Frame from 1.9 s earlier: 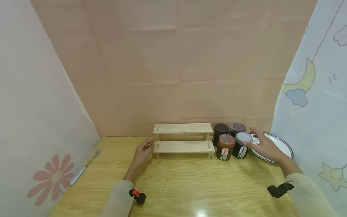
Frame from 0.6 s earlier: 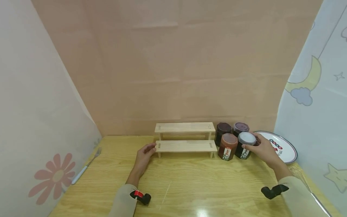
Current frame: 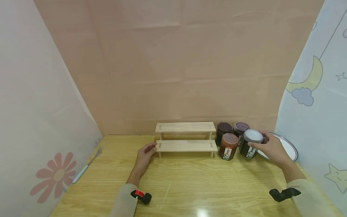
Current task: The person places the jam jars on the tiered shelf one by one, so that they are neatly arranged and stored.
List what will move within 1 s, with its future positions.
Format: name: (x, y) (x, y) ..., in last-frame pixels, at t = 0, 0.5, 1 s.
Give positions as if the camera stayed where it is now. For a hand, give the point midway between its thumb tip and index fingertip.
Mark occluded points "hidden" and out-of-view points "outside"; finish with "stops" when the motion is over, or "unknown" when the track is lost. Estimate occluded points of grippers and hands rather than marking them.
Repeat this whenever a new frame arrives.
dark jam jar with pale blue-white lid: (251, 143) (255, 133) (238, 124)
right hand: (257, 138) (261, 127) (244, 116)

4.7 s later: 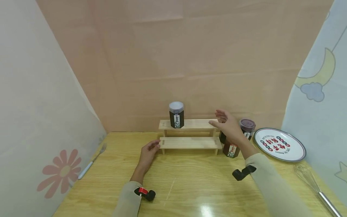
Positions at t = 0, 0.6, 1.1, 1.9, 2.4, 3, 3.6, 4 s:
red jam jar with orange lid: (232, 146) (232, 146) (233, 144) (233, 144) (234, 141) (230, 135) (219, 121) (212, 118)
right hand: (217, 115) (242, 132) (240, 137) (238, 138) (239, 135) (236, 127) (224, 113) (215, 109)

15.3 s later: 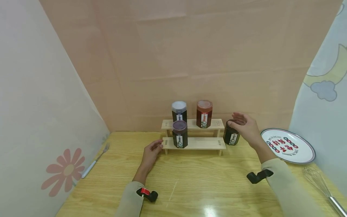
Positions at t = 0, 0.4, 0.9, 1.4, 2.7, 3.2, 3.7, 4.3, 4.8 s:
dark jam jar with dark maroon lid: (232, 132) (232, 132) (232, 132) (233, 133) (237, 133) (227, 135) (218, 136) (214, 136) (213, 136)
right hand: (235, 118) (242, 120) (239, 125) (240, 126) (245, 126) (234, 128) (223, 129) stops

